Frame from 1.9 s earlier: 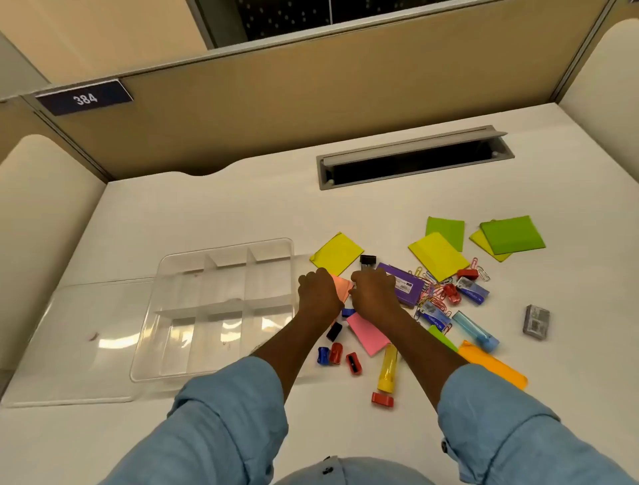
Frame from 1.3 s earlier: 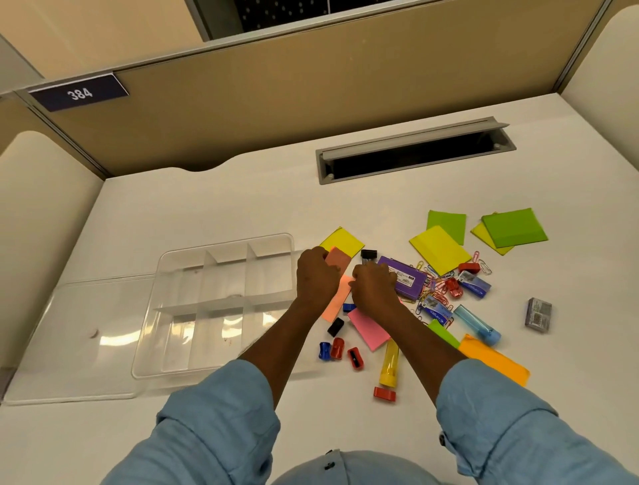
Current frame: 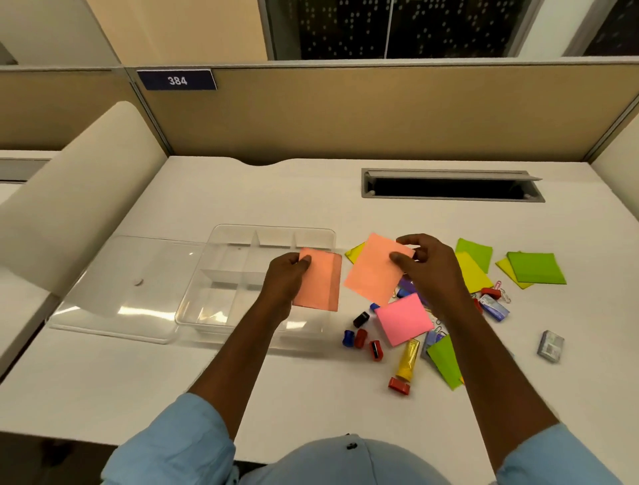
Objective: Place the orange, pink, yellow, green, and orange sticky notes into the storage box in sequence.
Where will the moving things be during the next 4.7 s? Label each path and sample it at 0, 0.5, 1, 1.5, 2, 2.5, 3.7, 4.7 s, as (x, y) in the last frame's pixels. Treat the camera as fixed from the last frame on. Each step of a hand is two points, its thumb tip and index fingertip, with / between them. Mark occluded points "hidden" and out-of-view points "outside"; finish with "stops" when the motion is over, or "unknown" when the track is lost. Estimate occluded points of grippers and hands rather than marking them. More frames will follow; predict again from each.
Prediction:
salmon-orange sticky note pad: (378, 269) (302, 320) (251, 320) (210, 275) (224, 241) (228, 249) (222, 257) (233, 258)
left hand: (307, 257)/(313, 263) (283, 284)/(294, 293) (233, 290)/(243, 292) (199, 255)/(198, 253) (200, 239)/(206, 239) (206, 243)/(207, 238) (200, 239)/(202, 236) (349, 287)/(348, 296)
right hand: (389, 255)/(393, 243) (311, 302)/(318, 283) (268, 307)/(273, 292) (228, 276)/(227, 272) (240, 242)/(240, 239) (243, 249)/(243, 246) (225, 255)/(232, 251) (425, 315)/(439, 305)

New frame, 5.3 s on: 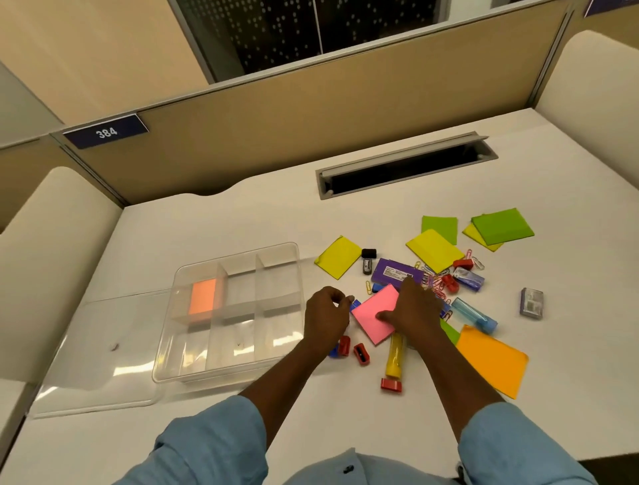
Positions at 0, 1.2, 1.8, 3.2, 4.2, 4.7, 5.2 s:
pink sticky note pad: (378, 314) (396, 276) (394, 241) (295, 308) (201, 285) (207, 294) (212, 298)
small yellow sticky note pad: (337, 257) (343, 252) (345, 230) hidden hidden hidden hidden
left hand: (349, 293)/(343, 296) (352, 269)/(320, 247) (325, 224)/(329, 221) (259, 306)/(269, 296) (154, 288)/(160, 286) (166, 293)/(163, 290) (155, 291)/(158, 285)
right hand: (376, 315)/(407, 285) (395, 265)/(402, 263) (409, 225)/(416, 218) (307, 281)/(301, 270) (206, 264)/(201, 262) (210, 274)/(207, 279) (207, 275)/(200, 283)

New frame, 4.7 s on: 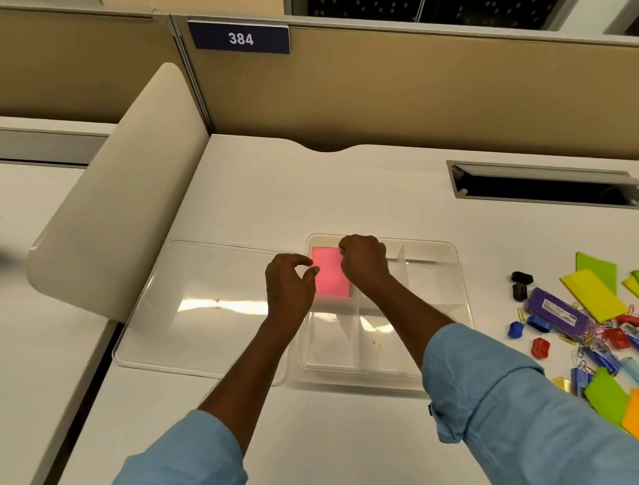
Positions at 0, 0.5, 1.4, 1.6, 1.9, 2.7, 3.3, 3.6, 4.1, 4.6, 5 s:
small green sticky note pad: (609, 397) (609, 397) (609, 397) (609, 397) (609, 397) (609, 402) (610, 365) (561, 326) (424, 293) (371, 292) (345, 263)
bright orange sticky note pad: (632, 413) (632, 413) (632, 413) (632, 413) (632, 413) outside outside (617, 358) (446, 296) (375, 288) (348, 267)
left hand: (316, 267)/(312, 263) (311, 264)/(316, 258) (497, 317)/(491, 311) (558, 349)/(546, 338) (619, 394)/(589, 363) (615, 418)/(593, 363) (605, 365)/(598, 358) (549, 326)/(550, 316) (415, 291)/(403, 270) (368, 283)/(346, 265) (339, 256)/(329, 257)
right hand: (354, 254)/(344, 257) (357, 256)/(346, 263) (499, 318)/(494, 304) (560, 344)/(556, 329) outside (637, 440)/outside outside (622, 354)/(631, 342) (468, 292)/(459, 282) (400, 284)/(386, 284) (369, 254)/(361, 262)

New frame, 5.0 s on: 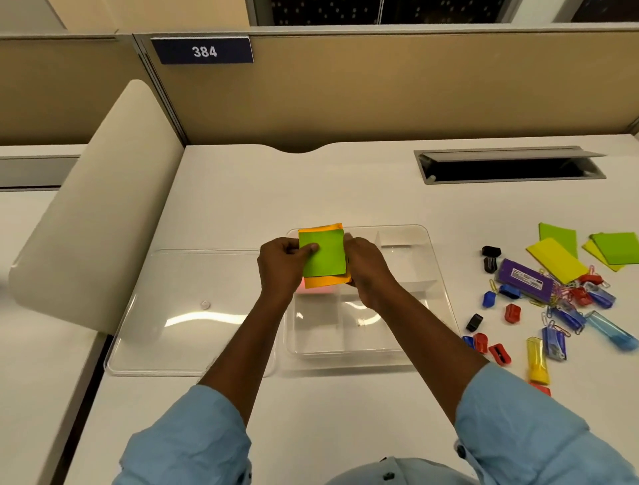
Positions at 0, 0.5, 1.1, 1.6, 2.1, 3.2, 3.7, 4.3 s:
small green sticky note pad: (323, 252) (316, 255) (313, 268) (315, 270) (319, 267) (310, 269) stops
bright orange sticky note pad: (326, 256) (315, 252) (313, 252) (314, 253) (321, 251) (309, 252) stops
left hand: (315, 245)/(306, 247) (292, 247)/(294, 231) (297, 253)/(296, 248) (298, 256)/(299, 250) (306, 253)/(312, 249) (541, 261)/(519, 253) (563, 258)/(530, 246) (560, 269)/(518, 247)
right hand: (343, 240)/(337, 249) (328, 251)/(333, 242) (326, 264)/(320, 239) (328, 262)/(324, 244) (329, 266)/(328, 248) (565, 261)/(574, 254) (619, 251)/outside (612, 255)/outside

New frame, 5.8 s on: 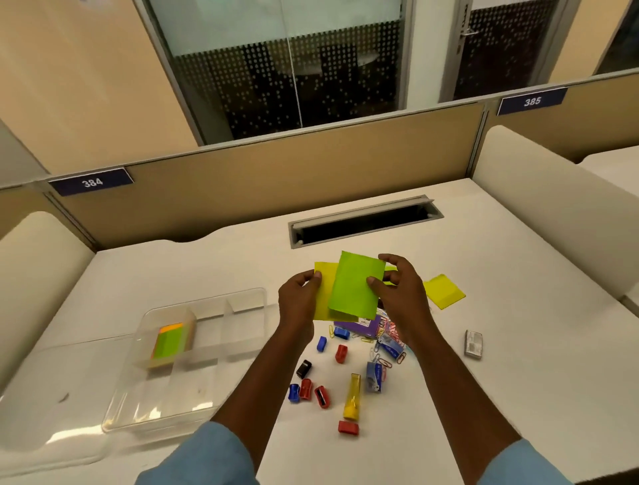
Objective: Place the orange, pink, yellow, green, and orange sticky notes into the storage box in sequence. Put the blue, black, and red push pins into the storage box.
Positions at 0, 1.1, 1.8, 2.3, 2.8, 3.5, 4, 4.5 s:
large green sticky note pad: (356, 285) (201, 336) (151, 331) (163, 339) stops
left hand: (315, 275)/(315, 272) (184, 309)/(187, 299) (127, 315)/(136, 309) (143, 322)/(151, 319) (161, 331)/(164, 322) (217, 319)/(220, 313) (309, 347)/(314, 324) (322, 354)/(325, 344)
right hand: (368, 278)/(379, 258) (203, 319)/(211, 297) (147, 318)/(152, 306) (163, 326)/(168, 312) (174, 331)/(174, 320) (233, 315)/(241, 297) (326, 339)/(338, 314) (337, 354)/(343, 323)

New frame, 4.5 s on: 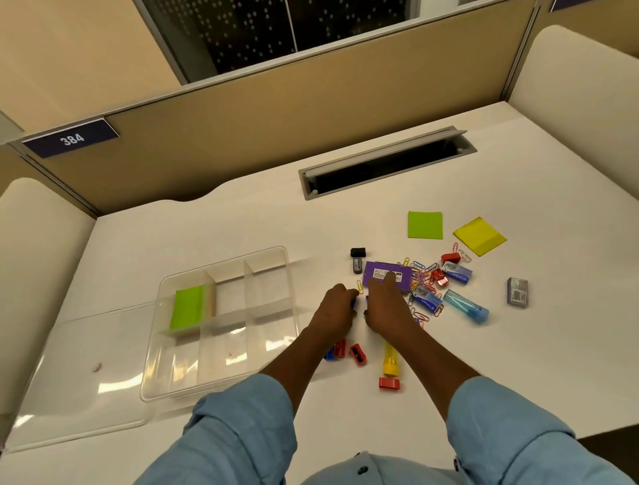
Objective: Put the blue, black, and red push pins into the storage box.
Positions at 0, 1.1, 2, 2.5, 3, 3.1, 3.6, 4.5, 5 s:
blue pencil sharpener: (353, 302) (258, 275) (233, 297) (222, 307) (222, 307) (222, 307) (222, 307) hidden hidden
blue pencil sharpener: hidden (290, 278) hidden hidden (237, 302) stops
black pencil sharpener: (334, 328) (334, 328) (334, 328) (334, 328) (337, 326) (337, 325) (340, 323) (224, 283) (218, 287)
red pencil sharpener: (377, 308) (377, 308) (377, 308) (377, 308) (377, 308) (377, 308) (375, 309) (249, 281) hidden
left hand: (353, 312)/(355, 301) (259, 284)/(254, 268) (222, 305)/(221, 296) (251, 290)/(253, 289) (327, 328)/(349, 309) (328, 331)/(350, 310) (335, 332)/(344, 314) (228, 296)/(224, 278) (215, 291)/(215, 283)
right hand: (369, 310)/(372, 278) (284, 294)/(280, 271) (223, 304)/(229, 290) (305, 286)/(297, 274) (378, 308)/(378, 284) (380, 311)/(378, 286) (382, 315)/(373, 297) (253, 288)/(248, 276) (227, 293)/(223, 281)

